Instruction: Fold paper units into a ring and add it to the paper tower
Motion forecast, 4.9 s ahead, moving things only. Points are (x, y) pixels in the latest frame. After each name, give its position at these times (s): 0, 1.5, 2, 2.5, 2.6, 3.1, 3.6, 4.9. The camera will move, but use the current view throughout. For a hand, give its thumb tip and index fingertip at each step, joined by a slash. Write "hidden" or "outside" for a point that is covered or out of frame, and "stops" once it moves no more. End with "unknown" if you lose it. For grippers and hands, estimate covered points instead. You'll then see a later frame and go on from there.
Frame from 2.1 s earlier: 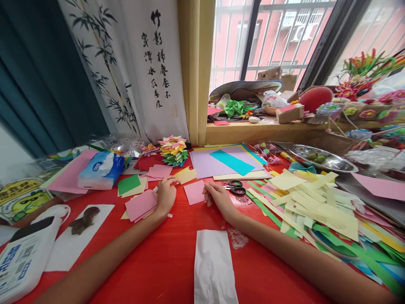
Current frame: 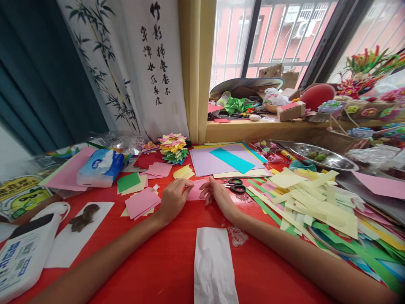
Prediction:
left hand: (192, 186)/(192, 188) (199, 192)/(197, 185) (195, 187)/(194, 187) (197, 190)/(195, 179) (197, 189)/(195, 179) (197, 190)/(195, 181) (196, 187)/(193, 179) (198, 190)/(196, 190)
right hand: (210, 177)/(203, 190) (205, 180)/(203, 192) (201, 183)/(202, 190) (202, 182)/(203, 191) (202, 182)/(203, 191) (203, 182)/(207, 192) (201, 185)/(202, 189) (199, 192)/(204, 197)

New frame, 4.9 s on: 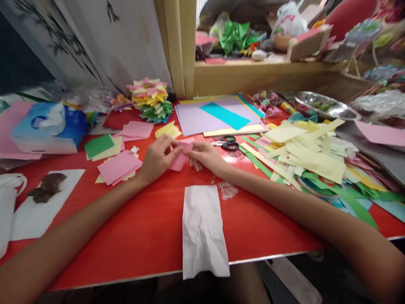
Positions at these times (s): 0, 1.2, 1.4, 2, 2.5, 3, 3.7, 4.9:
folded yellow paper: (167, 130) (167, 130) (167, 130) (167, 130) (167, 130) (167, 130) (163, 129) (157, 123)
pink paper square: (184, 148) (176, 154) (174, 151) (179, 138) (172, 134) (172, 135) (169, 139) (167, 135)
pink paper square: (178, 163) (178, 163) (178, 163) (178, 163) (178, 163) (178, 163) (178, 163) (182, 151)
left hand: (182, 149)/(180, 149) (171, 139)/(170, 144) (164, 135)/(163, 140) (171, 142)/(173, 138) (165, 138)/(166, 142) (161, 141)/(163, 136) (156, 140)/(154, 137) (189, 161)/(186, 146)
right hand: (183, 151)/(190, 156) (182, 151)/(189, 161) (183, 150)/(191, 161) (187, 144)/(189, 157) (186, 144)/(188, 157) (186, 145)/(187, 158) (185, 145)/(187, 159) (202, 132)/(200, 144)

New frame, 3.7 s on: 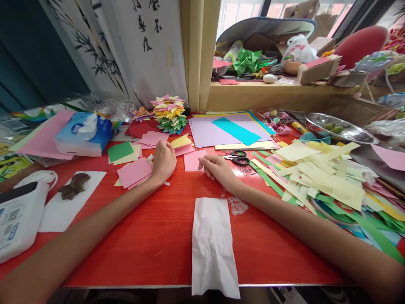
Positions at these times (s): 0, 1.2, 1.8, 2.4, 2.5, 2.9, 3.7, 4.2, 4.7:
pink paper square: (193, 161) (201, 164) (202, 163) (202, 164) (202, 164) (204, 163) (190, 149) (190, 148) (194, 152)
left hand: (172, 150)/(171, 147) (202, 173)/(199, 158) (202, 174)/(200, 156) (201, 174)/(202, 158) (201, 174)/(202, 159) (200, 173)/(203, 159) (177, 146)/(181, 135) (180, 147)/(182, 137) (185, 151)/(185, 138)
right hand: (200, 158)/(200, 170) (217, 147)/(214, 158) (216, 146)/(213, 158) (217, 146)/(214, 158) (217, 146)/(214, 158) (217, 146)/(215, 153) (207, 152)/(206, 161) (208, 151)/(206, 158) (210, 150)/(210, 161)

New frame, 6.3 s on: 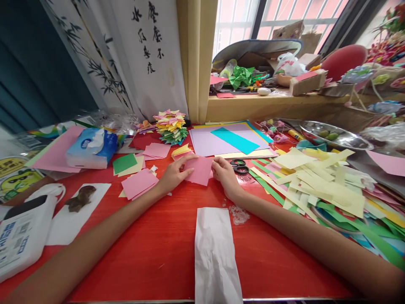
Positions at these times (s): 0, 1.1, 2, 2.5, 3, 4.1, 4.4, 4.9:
pink paper square: (199, 171) (193, 152) (198, 165) (203, 163) (203, 163) (196, 174) stops
left hand: (193, 169)/(198, 158) (180, 156)/(181, 153) (188, 166)/(195, 159) (192, 172)/(203, 165) (194, 175)/(204, 167) (194, 174)/(202, 164) stops
right hand: (211, 162)/(211, 167) (213, 158)/(206, 158) (207, 161)/(203, 165) (210, 162)/(205, 163) (211, 159)/(206, 160) (202, 167)/(197, 166) (202, 167)/(197, 165) (203, 167)/(200, 168)

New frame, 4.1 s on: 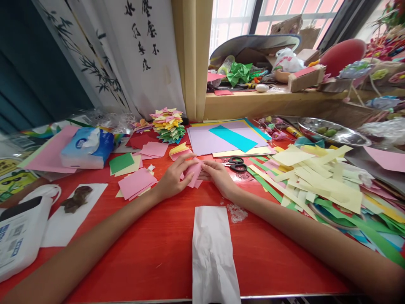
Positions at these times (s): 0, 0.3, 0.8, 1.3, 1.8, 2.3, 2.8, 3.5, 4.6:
pink paper square: (194, 172) (194, 173) (193, 173) (193, 175) (192, 178) (191, 178) (189, 180) (190, 176) (197, 169)
left hand: (192, 172)/(199, 162) (193, 173)/(200, 162) (193, 171)/(199, 161) (191, 166)/(194, 159) (193, 168)/(194, 157) (189, 165)/(192, 155) (192, 168)/(193, 156) (192, 167)/(193, 155) (189, 164)/(188, 159)
right hand: (200, 165)/(194, 164) (200, 165)/(194, 163) (200, 165)/(197, 166) (199, 167)/(193, 167) (198, 168)/(195, 171) (197, 169)/(196, 174) (195, 171)/(196, 180) (198, 168)/(200, 180) (206, 160)/(208, 168)

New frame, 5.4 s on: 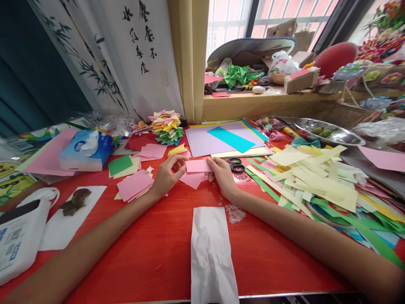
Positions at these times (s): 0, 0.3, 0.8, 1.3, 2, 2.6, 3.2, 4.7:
pink paper square: (198, 166) (198, 167) (198, 166) (179, 156) stops
pink paper square: (193, 180) (193, 180) (193, 180) (193, 180) (193, 180) (194, 175) (191, 163) (200, 165)
left hand: (185, 166)/(188, 161) (184, 167)/(189, 163) (185, 168)/(189, 166) (171, 157)/(171, 156) (177, 163)/(178, 163) (195, 177)/(193, 163) (178, 159)/(183, 150) (187, 170)/(199, 163)
right hand: (208, 157)/(208, 167) (207, 158)/(207, 167) (208, 158)/(206, 164) (209, 158)/(205, 162) (207, 160)/(202, 164) (208, 161)/(203, 164) (207, 158)/(206, 159) (212, 155)/(208, 162)

